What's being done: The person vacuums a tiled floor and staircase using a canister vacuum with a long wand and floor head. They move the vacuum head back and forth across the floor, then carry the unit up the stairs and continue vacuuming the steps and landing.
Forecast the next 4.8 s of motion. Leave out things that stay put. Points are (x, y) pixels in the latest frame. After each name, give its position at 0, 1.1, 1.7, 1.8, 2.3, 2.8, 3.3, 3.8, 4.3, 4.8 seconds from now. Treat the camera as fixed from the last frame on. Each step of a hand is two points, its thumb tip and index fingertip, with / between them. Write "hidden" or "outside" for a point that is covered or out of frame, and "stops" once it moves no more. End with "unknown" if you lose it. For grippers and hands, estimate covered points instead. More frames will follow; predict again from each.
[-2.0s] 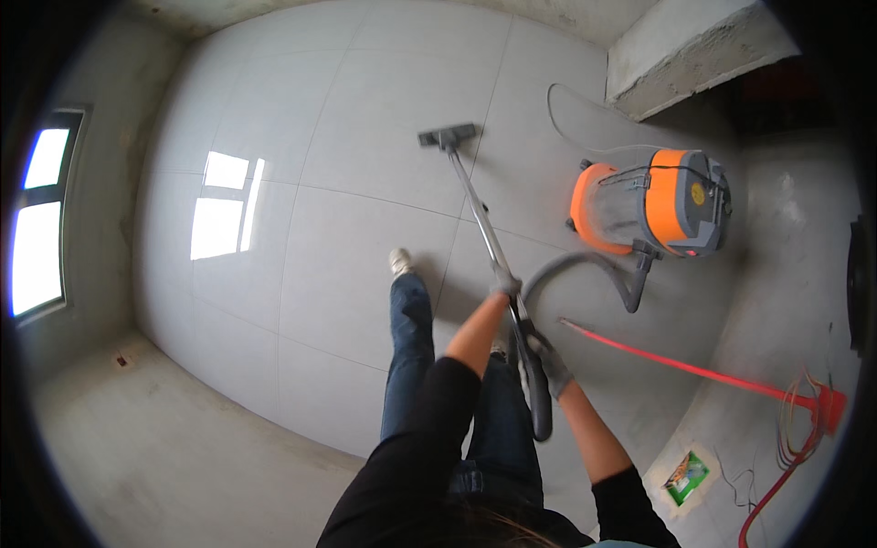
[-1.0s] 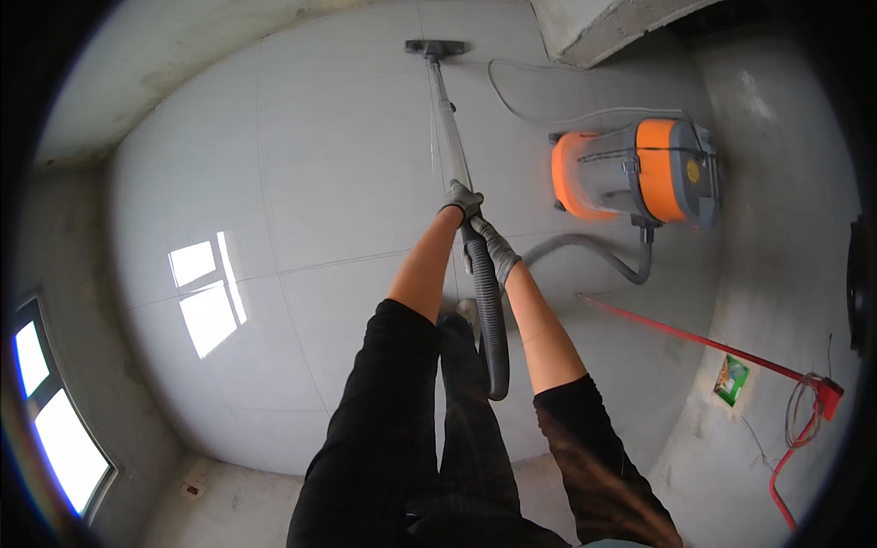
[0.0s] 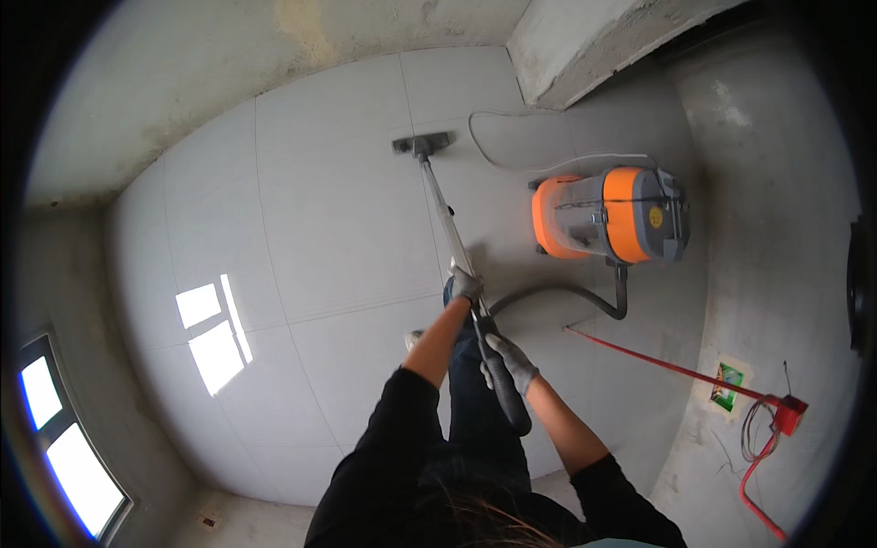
metal vacuum wand with floor head: (447, 219) (418, 81) (414, 64) (415, 74) (454, 192) (423, 87) (452, 205) (414, 85) (470, 194) (281, 120)
left hand: (481, 277)/(460, 268) (451, 147)/(433, 144) (445, 122)/(429, 122) (450, 133)/(433, 132) (496, 265)/(465, 259) (448, 148)/(432, 144) (496, 281)/(463, 267) (447, 147)/(423, 142) (556, 246)/(539, 254) (345, 123)/(349, 131)
right hand: (492, 338)/(487, 350) (454, 151)/(453, 172) (440, 101)/(440, 123) (449, 115)/(448, 139) (505, 341)/(526, 322) (443, 180)/(466, 166) (502, 350)/(522, 307) (442, 183)/(457, 167) (599, 303)/(592, 255) (369, 128)/(360, 107)

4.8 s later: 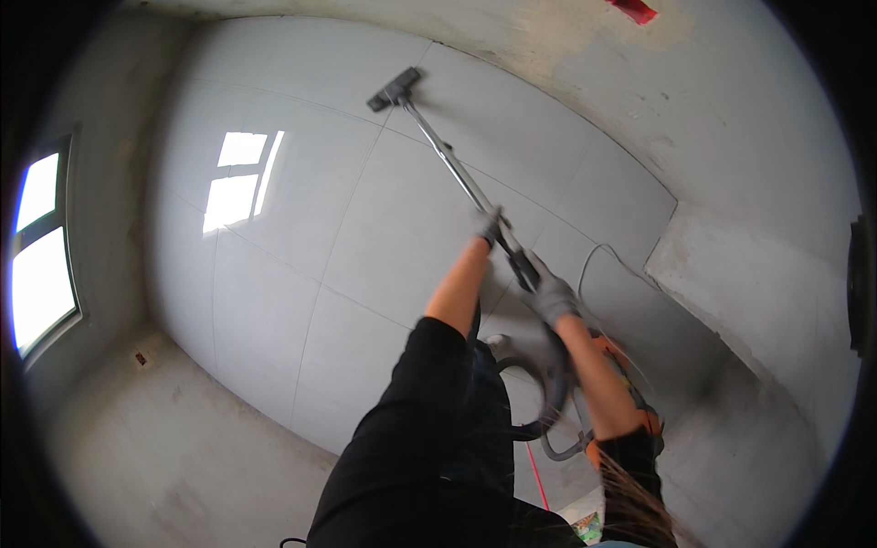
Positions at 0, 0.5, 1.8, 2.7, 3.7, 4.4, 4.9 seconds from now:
metal vacuum wand with floor head: (447, 155) (473, 269) (382, 133) (394, 203) (512, 244) (442, 378) (446, 387)
left hand: (503, 207)/(500, 214) (534, 340)/(512, 338) (405, 207)/(384, 180) (393, 307)/(382, 279) (488, 318)/(474, 286) (428, 430)/(416, 404) (435, 428)/(429, 410)
right hand: (522, 295)/(532, 253) (546, 429)/(559, 393) (360, 258)/(374, 263) (341, 362)/(375, 351) (466, 367)/(479, 354) (385, 476)/(403, 470) (404, 482)/(419, 474)

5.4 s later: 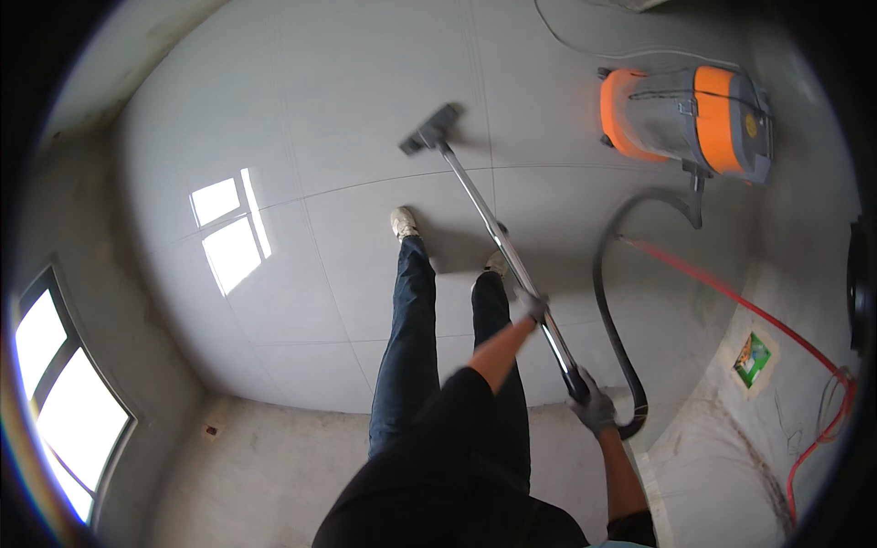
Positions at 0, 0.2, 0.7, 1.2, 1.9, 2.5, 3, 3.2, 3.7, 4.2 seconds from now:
metal vacuum wand with floor head: (499, 236) (410, 134) (429, 205) (312, 161) (548, 137) (611, 125) (608, 108) (611, 109) (647, 105) (707, 85)
orange and grey vacuum canister: (685, 119) (685, 119) (685, 119) (685, 119) (685, 119) (697, 122) (713, 128) (731, 124) (756, 94) (764, 78)
left hand: (543, 294)/(527, 287) (461, 189)/(442, 187) (478, 253)/(454, 245) (378, 183)/(364, 186) (617, 166)/(605, 168) (637, 147)/(638, 149) (615, 118)/(615, 127) (615, 116)/(616, 125) (655, 118)/(655, 121) (720, 102)/(721, 106)
right hand: (567, 401)/(582, 367) (477, 281)/(493, 246) (498, 368)/(514, 332) (398, 269)/(399, 226) (725, 227)/(715, 183) (739, 141)/(758, 142) (757, 151)/(763, 156) (776, 148)/(779, 152) (793, 106)/(796, 104) (798, 87)/(799, 83)

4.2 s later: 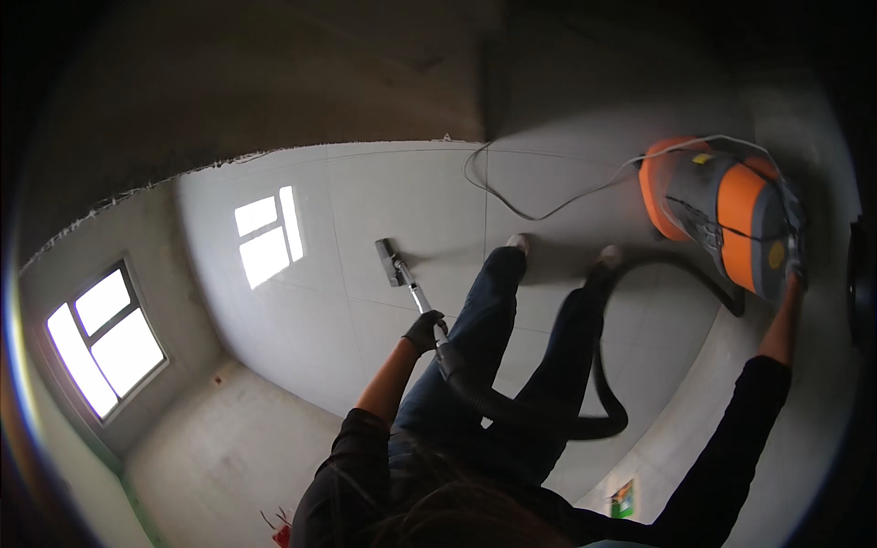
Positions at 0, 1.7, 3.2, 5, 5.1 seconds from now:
metal vacuum wand with floor head: (419, 297) (421, 239) (494, 264) (392, 356) (429, 360)
orange and grey vacuum canister: (722, 211) (735, 191) stops
left hand: (438, 313)/(439, 316) (506, 244)/(471, 248) (569, 270)/(540, 274) (446, 348)/(434, 351) (485, 351)/(473, 354)
right hand: (782, 235)/(795, 224) (531, 308)/(529, 281) (626, 371)/(623, 328) (461, 397)/(453, 366) (514, 413)/(509, 378)

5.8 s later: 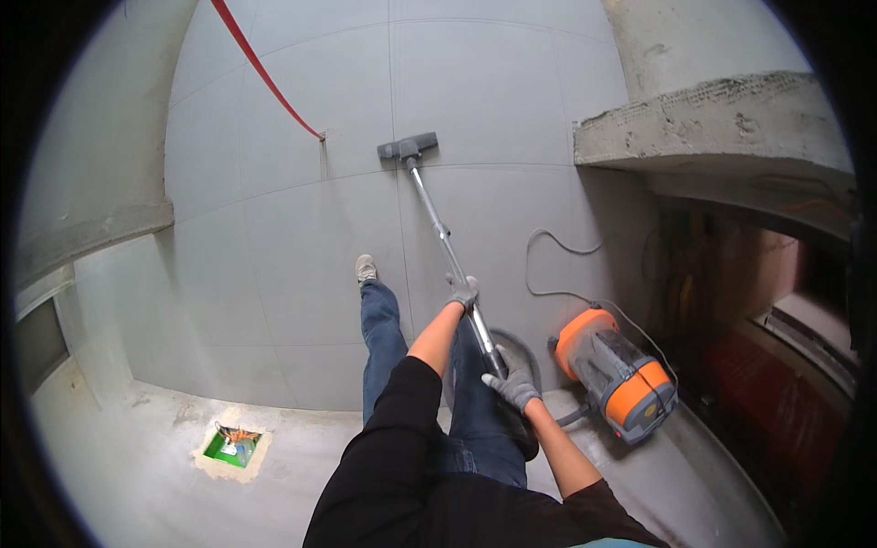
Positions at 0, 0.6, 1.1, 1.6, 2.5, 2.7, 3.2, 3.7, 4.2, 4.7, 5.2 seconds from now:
metal vacuum wand with floor head: (443, 233) (402, 139) (394, 126) (439, 304) (482, 225) (495, 238) (479, 210) (297, 231) (246, 97) (249, 149) (238, 125)
left hand: (478, 292)/(452, 279) (433, 210)/(421, 208) (398, 218)/(398, 224) (455, 350)/(446, 351) (486, 269)/(467, 249) (500, 289)/(477, 270) (496, 254)/(495, 262) (348, 267)/(337, 270) (269, 148)/(260, 136) (273, 202)/(263, 189) (259, 180)/(249, 163)
right hand: (485, 381)/(502, 347) (413, 267)/(435, 243) (399, 237)/(421, 216) (456, 464)/(478, 437) (492, 373)/(505, 358) (503, 387)/(518, 369) (492, 367)/(508, 346) (366, 378)/(379, 337) (216, 184)/(216, 201) (204, 264)/(227, 260) (212, 216)/(235, 206)

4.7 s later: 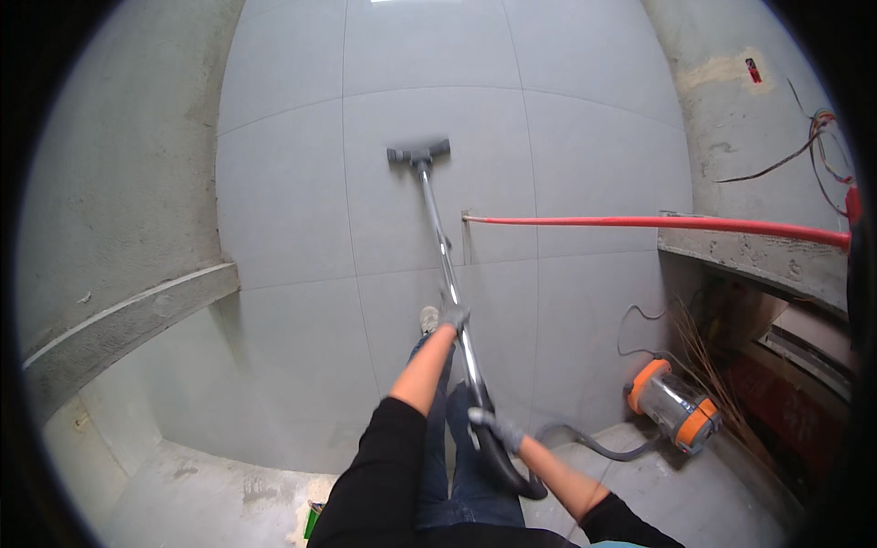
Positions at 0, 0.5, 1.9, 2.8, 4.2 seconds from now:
metal vacuum wand with floor head: (444, 249) (408, 206) (404, 349) (423, 304) (370, 324)
left hand: (464, 310)/(435, 287) (423, 273)/(400, 247) (435, 410)/(431, 390) (450, 338)/(426, 332) (416, 350)/(388, 345)
right hand: (468, 416)/(473, 399) (416, 339)/(431, 320) (430, 519)/(450, 494) (455, 476)/(474, 447) (442, 483)/(461, 441)

